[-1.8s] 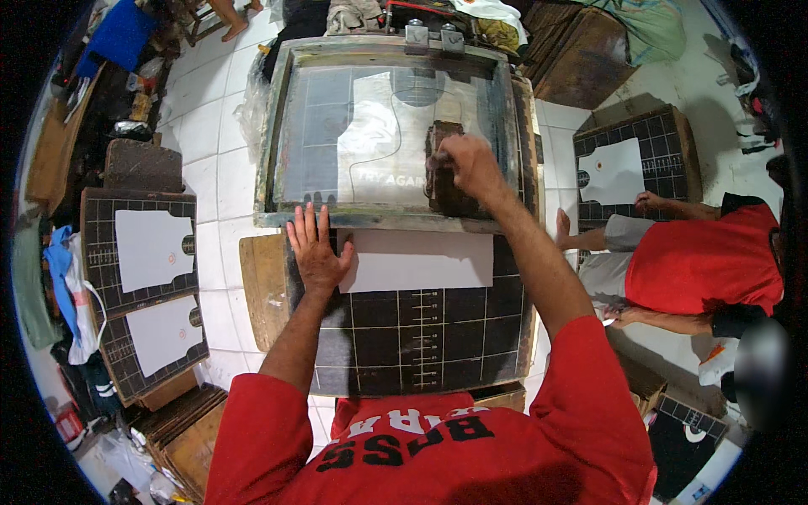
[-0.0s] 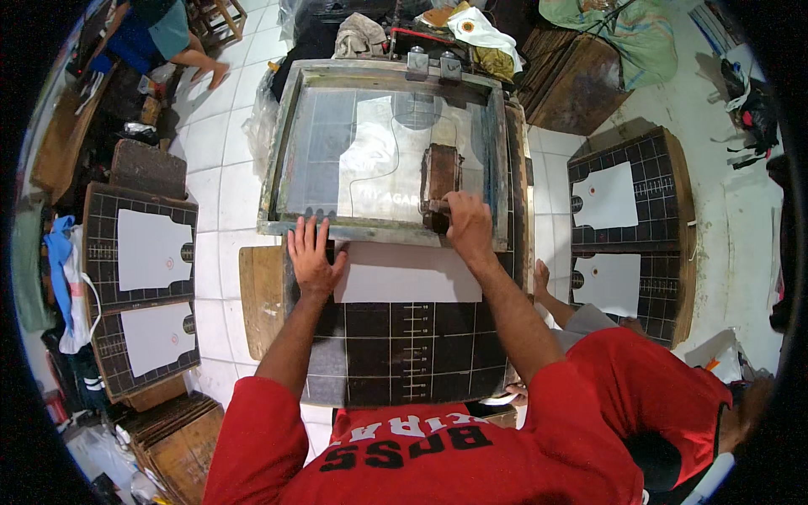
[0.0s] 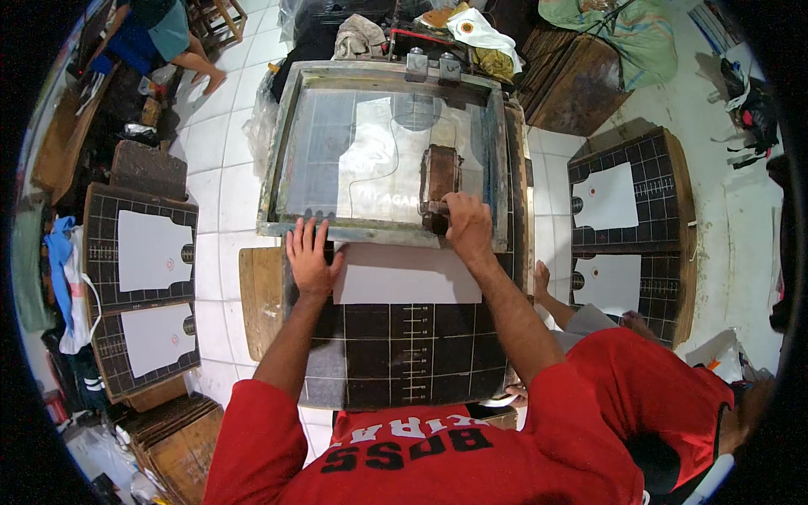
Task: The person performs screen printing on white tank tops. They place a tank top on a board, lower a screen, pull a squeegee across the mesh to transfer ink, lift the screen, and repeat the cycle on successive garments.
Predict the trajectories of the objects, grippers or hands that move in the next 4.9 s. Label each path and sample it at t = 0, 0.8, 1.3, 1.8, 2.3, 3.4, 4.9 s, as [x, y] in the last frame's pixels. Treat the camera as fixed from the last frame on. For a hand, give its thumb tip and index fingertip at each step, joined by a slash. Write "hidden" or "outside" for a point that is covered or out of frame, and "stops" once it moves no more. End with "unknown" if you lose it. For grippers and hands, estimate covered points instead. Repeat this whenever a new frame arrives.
screen printing frame: [386, 151] [382, 155] [382, 136] [417, 45] [422, 47] [381, 155] [380, 151]
small squeegee: [446, 207] [452, 140] [460, 213] [550, 40] [555, 42] [436, 227] [436, 227]
left hand: [339, 249]/[324, 219] [337, 243]/[322, 224] [334, 228]/[316, 202] [254, 224]/[219, 181] [289, 236]/[247, 192] [313, 223]/[333, 226] [298, 228]/[333, 219]
right hand: [456, 213]/[449, 200] [458, 150]/[455, 131] [438, 221]/[466, 200] [518, 24]/[547, 27] [525, 26]/[550, 32] [508, 294]/[510, 300] [462, 252]/[469, 248]

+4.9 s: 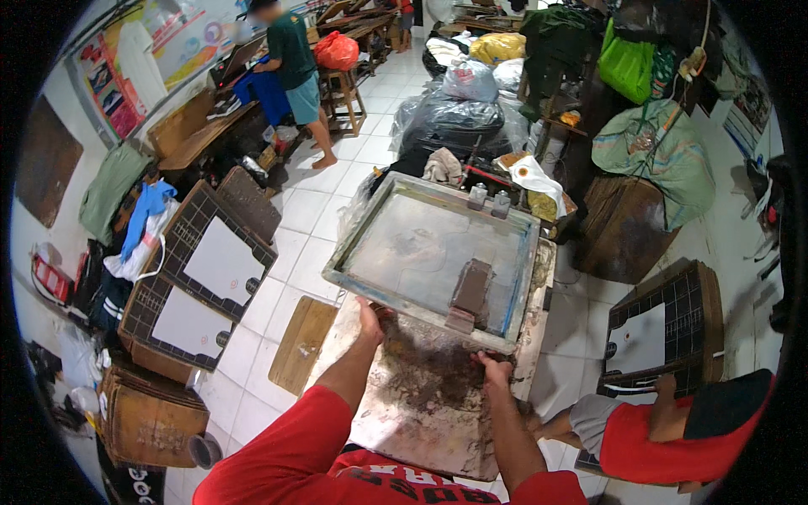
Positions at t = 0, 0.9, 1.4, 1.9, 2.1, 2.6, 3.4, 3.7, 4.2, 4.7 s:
stack of wooden grid boards: [199, 290] [199, 290] [199, 290] [200, 284] [201, 281] [208, 297] [232, 317] [241, 326] [247, 319] [237, 335]
white fabric strip: [162, 258] [162, 258] [162, 258] [162, 258] [162, 258] [162, 258] [200, 290] [216, 293] [233, 285] [200, 320]
left hand: [355, 292]/[384, 298] [231, 436]/[228, 427] [218, 405]/[221, 398] [155, 313]/[140, 308] [156, 306]/[139, 296] [159, 318]/[154, 316] [170, 351]/[177, 343] [176, 346]/[182, 339] [188, 323]/[194, 314] [168, 342]/[174, 334]
right hand: [480, 357]/[489, 357] [292, 367]/[293, 360] [231, 325]/[236, 320] [205, 266]/[211, 262] [202, 253]/[209, 247] [200, 226]/[195, 221] [238, 264]/[241, 264] [258, 276]/[262, 277] [288, 281]/[291, 280] [250, 321]/[254, 322]

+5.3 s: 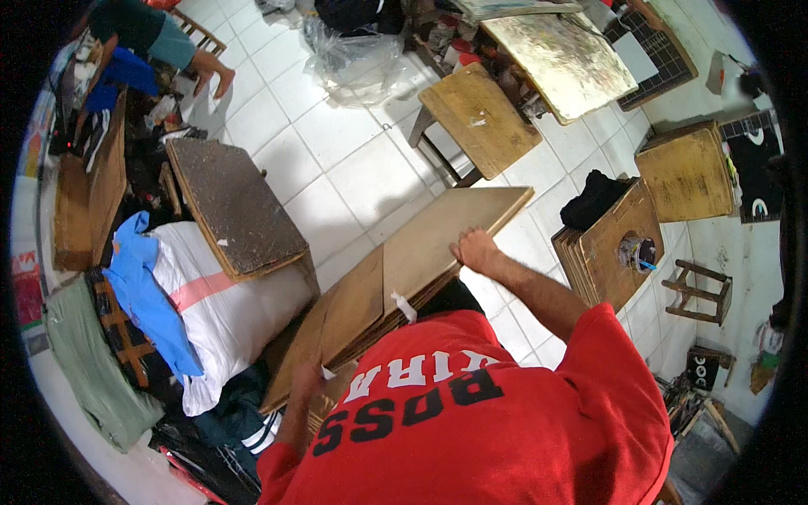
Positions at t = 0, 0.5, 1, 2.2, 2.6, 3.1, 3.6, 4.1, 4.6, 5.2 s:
stack of wooden grid boards: [385, 280] [408, 284] [409, 311] [449, 255] [416, 202] [433, 151] [434, 151] [419, 157] [403, 139] [403, 139]
white fabric strip: [404, 307] [417, 328] [424, 342] [479, 291] [435, 229] [475, 139] [436, 114] [440, 132] [487, 121] [487, 121]
left hand: [328, 380]/[319, 358] [339, 390]/[329, 369] [337, 391]/[328, 376] [348, 257]/[366, 239] [319, 158]/[348, 141] [373, 69]/[393, 65] [388, 67]/[400, 64] [375, 57]/[360, 34] [533, 121]/[527, 92] [550, 126]/[535, 113]
right hand: [460, 254]/[463, 251] [479, 290]/[480, 286] [487, 316]/[487, 311] [522, 314]/[524, 309] [474, 283]/[480, 272] [511, 206]/[519, 192] [507, 209]/[513, 200] [565, 232]/[582, 223] [599, 320]/[602, 318] [627, 198]/[619, 190]

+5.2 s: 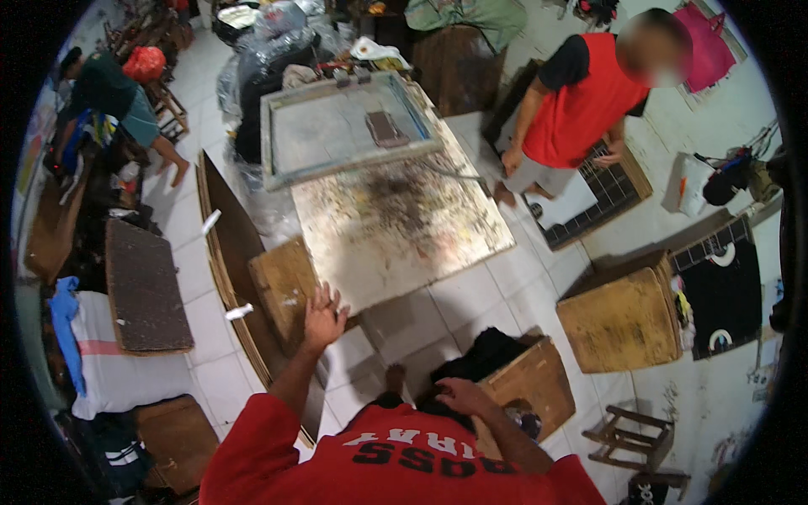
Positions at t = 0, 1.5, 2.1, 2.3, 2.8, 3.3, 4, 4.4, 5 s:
screen printing frame: [347, 126] [335, 31] [349, 37] [339, 35] [314, 38] [310, 43] [380, 41] hidden hidden
small squeegee: [393, 143] outside outside outside outside outside hidden hidden hidden
grid board with white tank top: hidden hidden [240, 320] [224, 327] [278, 241] [291, 257] [368, 212] [381, 210] [379, 209]
white fabric strip: [239, 312] [239, 312] [206, 262] [194, 258] [365, 142] [340, 303] [373, 260] [384, 250] [386, 251]
left hand: [347, 310]/[338, 292] [350, 204]/[345, 201] [233, 332]/[222, 326] [210, 341]/[203, 335] [382, 239]/[378, 228] [304, 379]/[287, 404] [320, 312]/[294, 322] [331, 302]/[304, 312] [333, 305]/[301, 313]
right hand: [437, 398]/[437, 385] outside outside outside outside outside outside outside outside

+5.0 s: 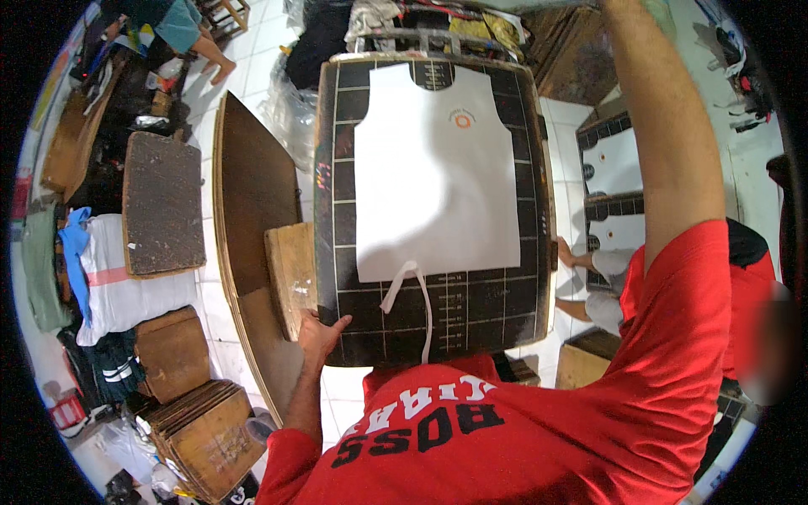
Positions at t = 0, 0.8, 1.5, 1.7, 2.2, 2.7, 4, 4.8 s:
small squeegee: hidden [464, 164] [467, 152] [466, 101] [468, 150] [471, 102] hidden hidden
white fabric strip: [420, 290] [418, 292] [418, 292] [418, 292] [418, 292] [418, 292] [424, 316] [473, 334]
left hand: [347, 318]/[312, 313] [322, 179]/[310, 178] [369, 211]/[355, 178] [366, 212]/[355, 177] [369, 200]/[359, 180] [369, 196]/[360, 177] [427, 304]/[424, 294] [225, 264]/[229, 271]
right hand: outside [458, 166]/[465, 158] [476, 155]/[472, 144] [470, 113]/[468, 103] [481, 156]/[473, 142] [477, 110]/[472, 96] unknown

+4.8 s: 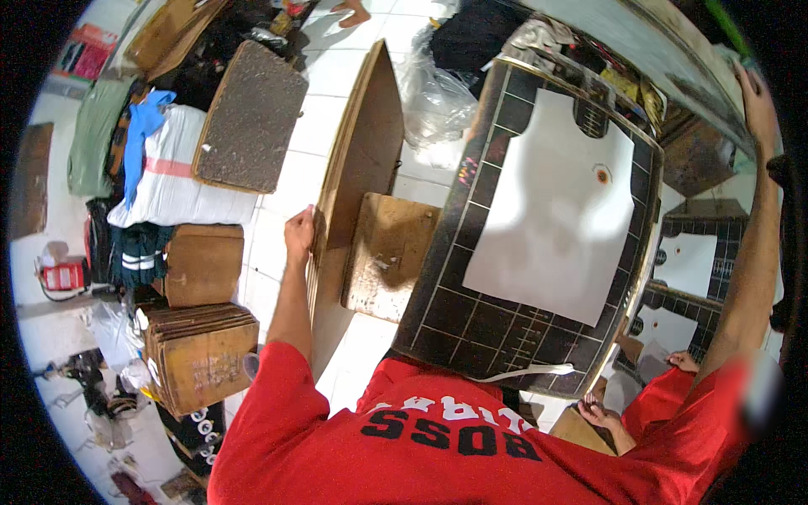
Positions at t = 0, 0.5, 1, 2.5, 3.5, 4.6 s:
screen printing frame: hidden [666, 64] [628, 39] [676, 155] hidden [554, 190]
small squeegee: hidden [753, 106] [733, 66] [729, 166] hidden [570, 250]
grid board with white tank top: hidden [328, 138] [382, 174] [346, 230] [521, 261] [531, 274]
left hand: [314, 208]/[313, 216] [306, 188]/[292, 184] [327, 334]/[329, 318] [216, 321]/[225, 335] [421, 326]/[395, 313] [450, 199]/[441, 198]

